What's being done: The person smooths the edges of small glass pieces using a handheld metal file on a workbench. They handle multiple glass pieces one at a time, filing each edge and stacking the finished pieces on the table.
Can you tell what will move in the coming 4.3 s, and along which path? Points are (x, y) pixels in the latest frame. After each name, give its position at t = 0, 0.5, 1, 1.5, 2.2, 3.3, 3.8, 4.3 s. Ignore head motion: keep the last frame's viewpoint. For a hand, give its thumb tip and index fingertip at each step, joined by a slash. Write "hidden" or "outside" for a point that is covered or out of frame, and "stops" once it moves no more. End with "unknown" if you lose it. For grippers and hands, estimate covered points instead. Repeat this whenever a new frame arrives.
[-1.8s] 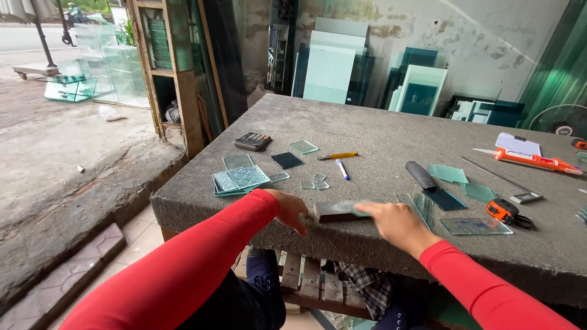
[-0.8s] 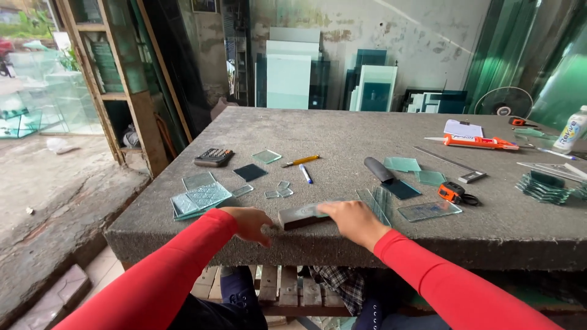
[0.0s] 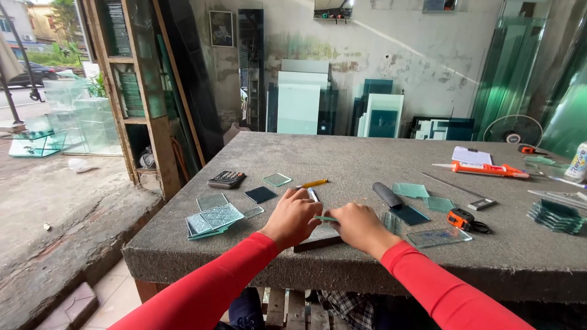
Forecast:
small clear glass piece: (325, 218) (329, 231) (322, 231) (328, 222) (318, 231) (317, 234) (321, 232) (322, 231)
left hand: (320, 223)/(315, 218) (276, 264)/(278, 243) (283, 263)/(285, 242) (298, 241)/(293, 217) (313, 233)/(306, 232) (283, 265)/(272, 254) (283, 265)/(273, 253) (283, 264)/(278, 246)
right hand: (333, 226)/(331, 221) (340, 230)/(325, 228) (332, 229)/(318, 229) (330, 223)/(318, 220) (328, 227)/(326, 232) (332, 229)/(316, 230) (338, 229)/(321, 230) (337, 228)/(322, 230)

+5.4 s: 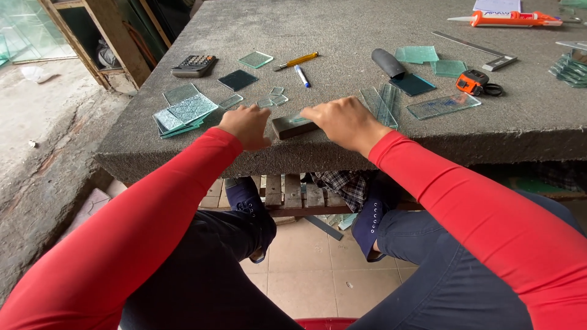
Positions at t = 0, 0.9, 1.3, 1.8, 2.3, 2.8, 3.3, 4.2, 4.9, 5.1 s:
small clear glass piece: (300, 118) (304, 118) (325, 88) (308, 101) (310, 113) (308, 116) (316, 113) (292, 112) (313, 115) (310, 114)
left hand: (271, 141)/(268, 120) (270, 158)/(262, 138) (282, 124)/(275, 98) (298, 107)/(298, 102) (275, 144)/(263, 124) (280, 151)/(268, 136) (278, 137)/(274, 114) (291, 99)/(289, 111) (277, 156)/(265, 142) (276, 153)/(264, 141)
right hand: (312, 109)/(304, 108) (321, 115)/(308, 115) (331, 97)/(318, 99) (320, 107)/(314, 102) (320, 108)/(312, 108) (320, 108)/(310, 112) (336, 106)/(318, 108) (307, 108)/(295, 108) (316, 111)/(307, 115) (319, 108)/(306, 112)

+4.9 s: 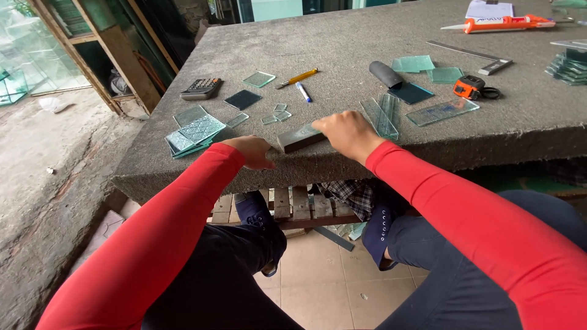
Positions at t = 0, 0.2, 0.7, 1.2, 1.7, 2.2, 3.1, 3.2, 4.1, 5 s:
left hand: (282, 169)/(270, 157) (281, 167)/(269, 157) (288, 147)/(278, 129) (294, 132)/(289, 134) (277, 160)/(264, 157) (281, 156)/(269, 148) (286, 129)/(281, 130) (280, 135)/(276, 129) (279, 156)/(280, 135) (281, 150)/(272, 141)
right hand: (316, 125)/(308, 129) (319, 122)/(307, 126) (320, 121)/(308, 124) (319, 118)/(303, 119) (318, 122)/(303, 127) (327, 122)/(308, 129) (315, 116)/(313, 119) (322, 117)/(317, 119) (323, 127)/(311, 129) (327, 123)/(308, 124)

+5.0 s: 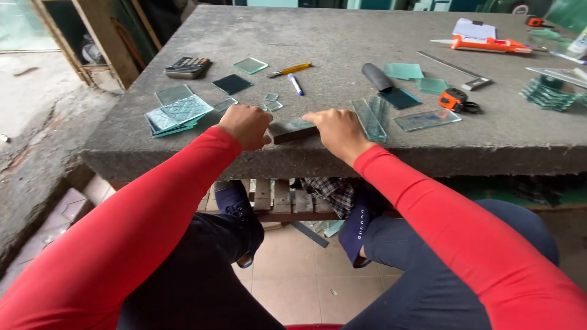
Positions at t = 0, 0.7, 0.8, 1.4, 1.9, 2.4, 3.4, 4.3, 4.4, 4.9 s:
small clear glass piece: (305, 122) (303, 123) (305, 122) (300, 119) (303, 123) (314, 110) (293, 128) (303, 107) (304, 106) (306, 121)
left hand: (270, 140)/(261, 130) (267, 154)/(258, 139) (269, 148)/(260, 127) (286, 123)/(280, 126) (262, 149)/(254, 143) (264, 140)/(268, 115) (255, 152)/(249, 144) (276, 118)/(273, 106) (279, 110)/(274, 110) (279, 130)/(273, 124)
right hand: (320, 118)/(301, 117) (320, 120)/(299, 124) (325, 119)/(307, 122) (309, 112)/(302, 113) (314, 117)/(304, 123) (325, 115)/(310, 109) (312, 126)/(296, 125) (305, 116)/(293, 108) (307, 115)/(296, 105) (319, 121)/(307, 120)

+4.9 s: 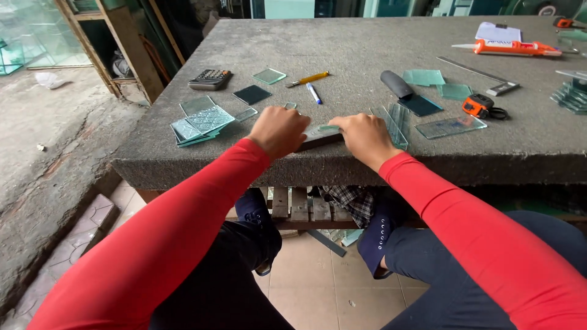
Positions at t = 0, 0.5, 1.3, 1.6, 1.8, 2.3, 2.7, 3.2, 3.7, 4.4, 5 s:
small clear glass piece: (328, 128) (322, 125) (328, 125) (327, 131) (327, 129) (306, 139) (310, 140) (315, 139) (318, 140) (320, 140) (304, 141)
left hand: (301, 138)/(295, 132) (292, 145)/(290, 130) (312, 126)/(303, 131) (310, 129)/(304, 133) (312, 130)/(313, 128) (273, 171)/(273, 143) (272, 171)/(271, 147) (274, 171)/(278, 152) (271, 171)/(271, 152) (270, 171)/(269, 150) unknown
right hand: (341, 128)/(329, 128) (331, 128)/(318, 126) (328, 129)/(320, 120) (329, 136)/(323, 128) (330, 132)/(319, 126) (323, 132)/(301, 135) (328, 135)/(306, 137) (335, 133)/(311, 135) (337, 138)/(313, 137) (337, 139)/(311, 139) (317, 141)/(301, 138)

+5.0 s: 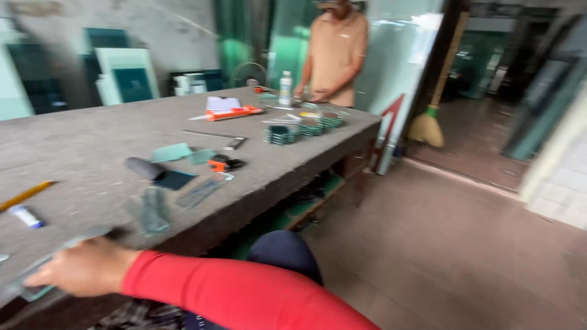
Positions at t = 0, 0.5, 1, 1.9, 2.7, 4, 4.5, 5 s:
small clear glass piece: (35, 284) hidden hidden (50, 259) (27, 247) (58, 252) (18, 247) (38, 265)
right hand: (60, 272)/(28, 283) (72, 273)/(77, 273) (67, 263)/(66, 268) (64, 247)/(38, 260) (51, 245)/(13, 250) (75, 242)/(62, 249) (21, 255)/outside (67, 251)/(32, 255)

